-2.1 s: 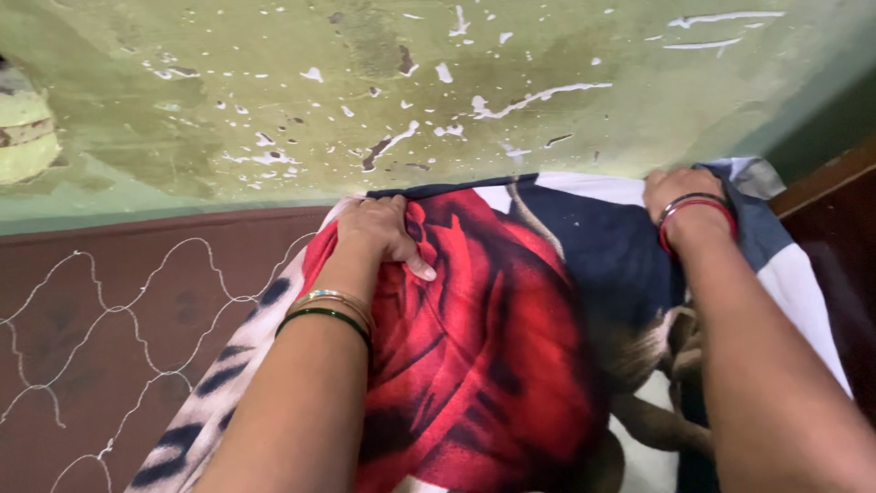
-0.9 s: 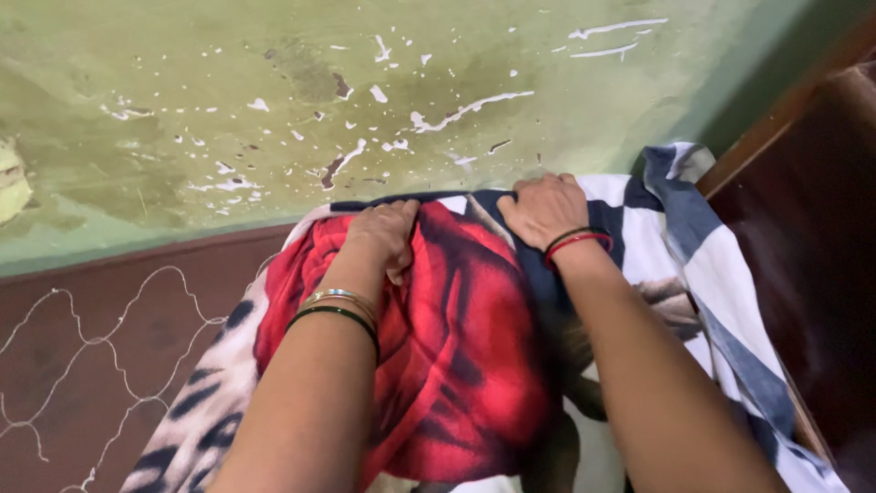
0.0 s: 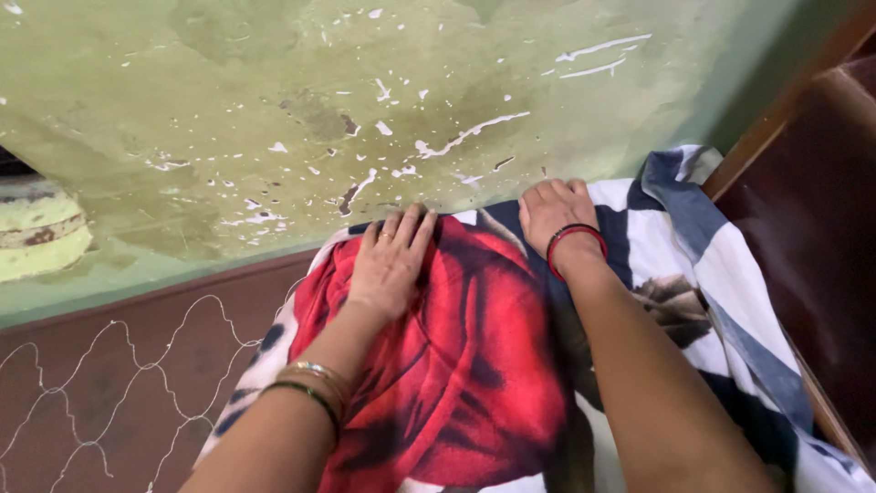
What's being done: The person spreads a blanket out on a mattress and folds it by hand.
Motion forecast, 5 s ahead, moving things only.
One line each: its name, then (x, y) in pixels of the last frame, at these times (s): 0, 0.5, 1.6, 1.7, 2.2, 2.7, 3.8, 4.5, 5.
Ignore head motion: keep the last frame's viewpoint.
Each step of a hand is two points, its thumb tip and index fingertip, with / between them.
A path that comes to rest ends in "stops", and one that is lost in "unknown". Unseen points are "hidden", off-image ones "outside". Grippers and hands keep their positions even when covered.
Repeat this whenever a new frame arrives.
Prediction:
rose-patterned blanket: (506, 363) (503, 371) (493, 408) (490, 413) (479, 430) (480, 427) (474, 397) (495, 382) (499, 366)
left hand: (407, 286)/(425, 216) (416, 252)/(425, 216) (409, 318)/(420, 273) (424, 352)/(424, 297) (416, 470)/(421, 371) outside/(377, 367) (346, 477)/(353, 359) (357, 415)/(364, 306) (358, 426)/(365, 308)
right hand: (522, 206)/(530, 202) (591, 226)/(645, 186) (619, 286)/(647, 239) (624, 296)/(648, 248) (649, 330)/(685, 277) (649, 319)/(694, 292) (641, 280)/(683, 266) (631, 278)/(684, 232) (602, 247)/(662, 207)

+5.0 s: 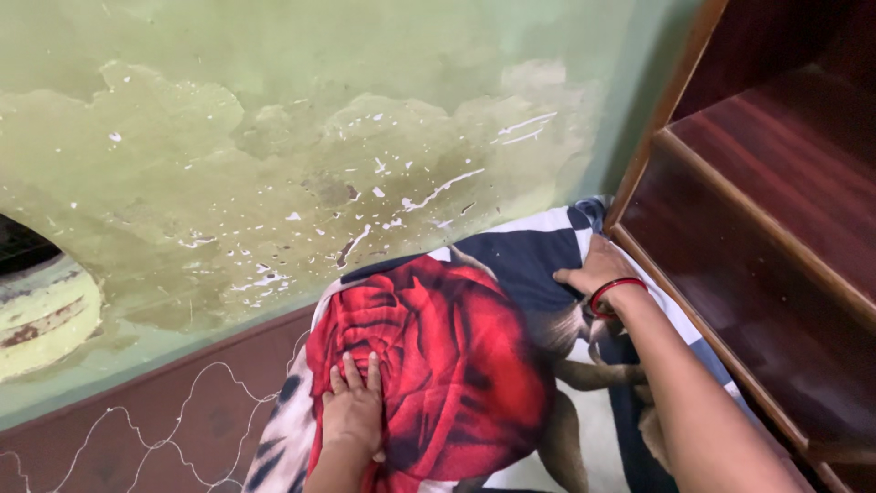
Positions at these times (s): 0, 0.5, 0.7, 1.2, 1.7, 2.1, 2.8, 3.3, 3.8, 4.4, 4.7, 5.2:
rose-patterned blanket: (493, 383) (489, 374) (492, 376) (495, 373) (486, 390) (478, 412) (474, 449) (467, 491) outside outside outside outside
left hand: (377, 461)/(370, 352) (379, 457)/(369, 351) (382, 457)/(372, 351) (378, 462)/(372, 353) (377, 460)/(372, 352) (375, 460)/(372, 352) (377, 454)/(379, 403) outside/(389, 492) outside outside outside/(408, 485) outside/(405, 471)
right hand: (557, 274)/(594, 238) (554, 275)/(595, 243) (551, 274)/(597, 228) (539, 244)/(584, 209) (647, 381)/(672, 333) (627, 382)/(668, 330) (642, 408)/(644, 356) (645, 452)/(647, 393) (657, 477)/(647, 456) (709, 462)/(707, 425) (742, 453)/(742, 436) (711, 424)/(707, 396)

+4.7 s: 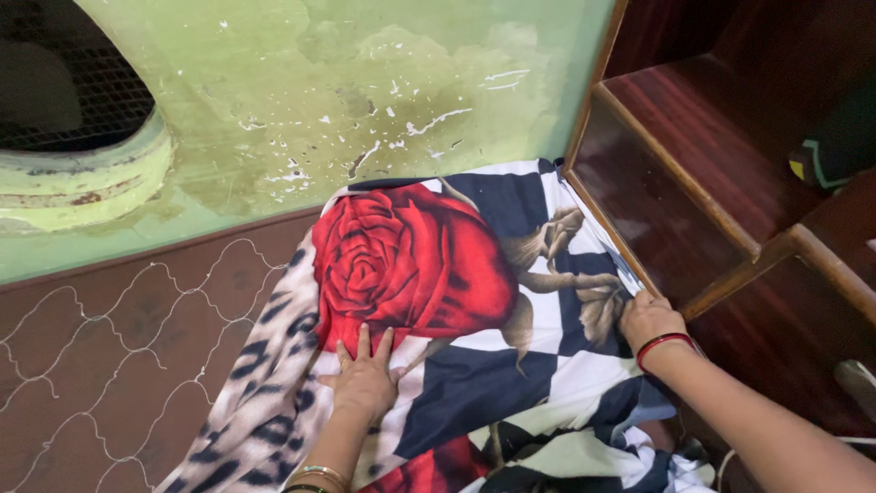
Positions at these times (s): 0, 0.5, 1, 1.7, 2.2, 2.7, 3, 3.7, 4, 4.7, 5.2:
rose-patterned blanket: (445, 342) (441, 339) (442, 334) (443, 337) (440, 341) (441, 340) (438, 336) (437, 331) (437, 326) (448, 314) (446, 305)
left hand: (401, 372)/(386, 327) (399, 397)/(384, 320) (393, 415)/(387, 319) (391, 411)/(388, 318) (390, 413)/(387, 322) (391, 413)/(388, 321) (390, 408)/(388, 320) (388, 409)/(386, 322) (388, 407)/(385, 322) (387, 388)/(382, 307) (384, 389)/(381, 310)
right hand: (633, 319)/(636, 311) (614, 297)/(614, 279) (615, 279)/(612, 270) (625, 294)/(626, 264) (615, 275)/(631, 243) (636, 278)/(613, 263) (619, 278)/(622, 259) (577, 290)/(601, 272) (578, 284)/(611, 273) (548, 273)/(586, 228) (563, 247)/(580, 242)

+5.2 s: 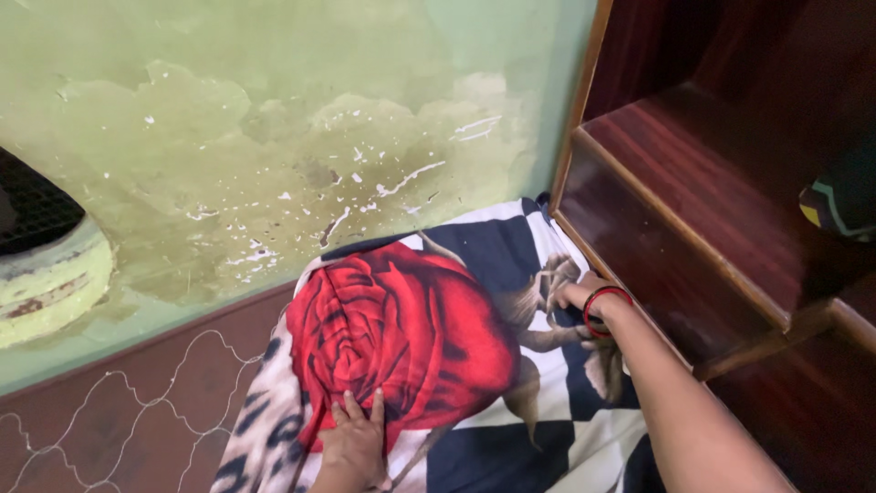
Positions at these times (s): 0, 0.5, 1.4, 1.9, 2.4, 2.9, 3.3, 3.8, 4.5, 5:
rose-patterned blanket: (445, 377) (444, 376) (437, 380) (443, 388) (437, 390) (435, 396) (430, 397) (432, 407) (434, 408) (448, 406)
left hand: (383, 482)/(374, 387) (388, 487)/(375, 386) (371, 469)/(363, 384) (372, 477)/(362, 390) (374, 487)/(362, 396) (374, 476)/(364, 390) (376, 490)/(373, 394) (392, 481)/(376, 398) (389, 476)/(378, 398) (397, 492)/(389, 406)
right hand: (565, 302)/(583, 292) (536, 295)/(561, 254) (546, 328)/(577, 286) (557, 317)/(583, 286) (561, 348)/(593, 303) (567, 344)/(597, 307) (569, 354)/(586, 326) (592, 355)/(604, 348) (578, 362)/(611, 329) (593, 352)/(582, 352)

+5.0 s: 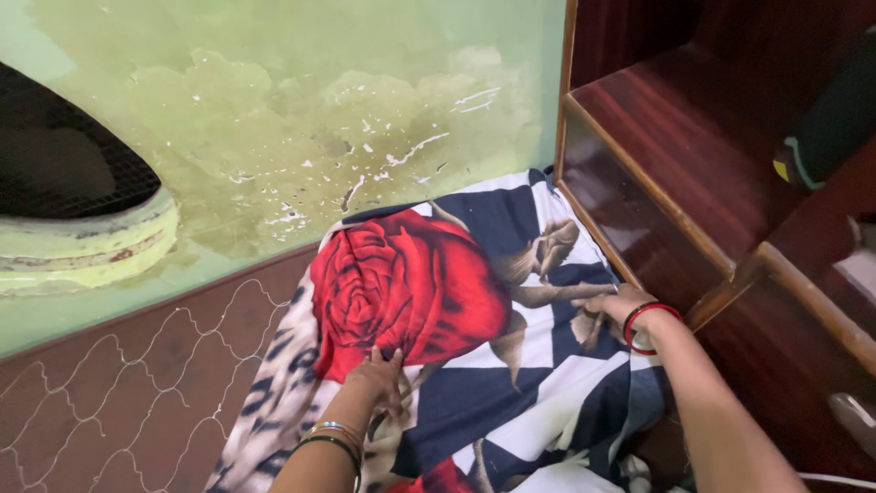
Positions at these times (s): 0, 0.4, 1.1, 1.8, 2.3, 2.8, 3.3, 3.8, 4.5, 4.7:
rose-patterned blanket: (445, 349) (432, 340) (437, 348) (441, 345) (430, 355) (390, 369) (399, 363) (409, 365) (398, 360) (389, 358)
left hand: (396, 418)/(395, 348) (386, 400)/(380, 334) (408, 377)/(391, 334) (432, 366)/(399, 319) (322, 323)/(292, 298) (237, 357)/(233, 365) (249, 338)/(237, 326) (281, 359)/(270, 350) (153, 293)/(148, 297) (133, 254)/(126, 261)
right hand: (582, 306)/(575, 308) (568, 325)/(598, 287) (554, 310)/(586, 272) (540, 291)/(580, 252) (463, 315)/(472, 272) (454, 293)/(464, 277) (460, 296)/(468, 278) (466, 295)/(473, 278) (471, 297)/(477, 280) (469, 297)/(478, 274)

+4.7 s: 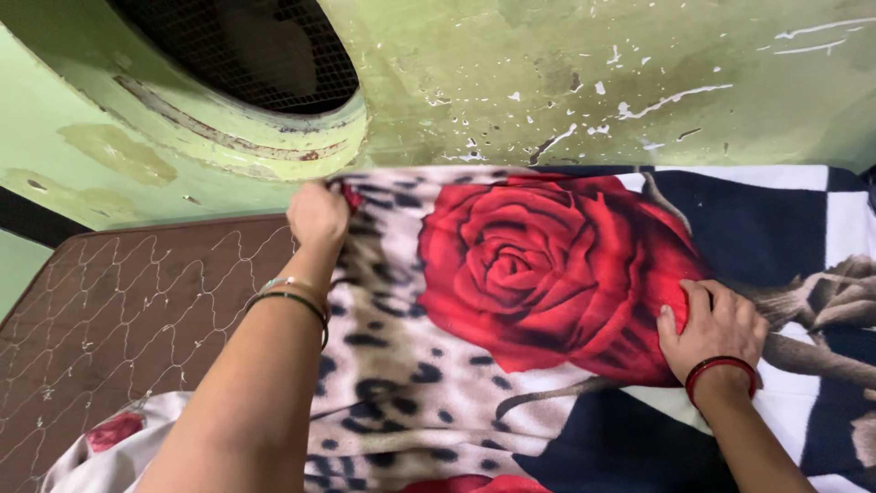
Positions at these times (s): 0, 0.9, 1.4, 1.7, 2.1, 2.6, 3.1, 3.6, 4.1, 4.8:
rose-patterned blanket: (547, 353) (533, 368) (513, 380) (507, 399) (488, 405) (506, 397) (491, 417) (489, 403) (485, 402) (490, 416)
left hand: (335, 187)/(329, 191) (311, 377)/(304, 354) (310, 338)/(310, 332) (316, 337)/(307, 319) (310, 358)/(303, 344) (245, 438)/(227, 443) (278, 457)/(268, 450) (371, 387)/(336, 324) (316, 370)/(316, 352) (297, 412)/(290, 432)
right hand: (666, 311)/(687, 284) (674, 305)/(694, 274) (562, 323)/(566, 271) (409, 332)/(378, 272) (362, 313)/(348, 302) (406, 297)/(400, 286) (418, 288)/(412, 274) (400, 295)/(401, 285) (382, 316)/(369, 271) (345, 369)/(326, 356)

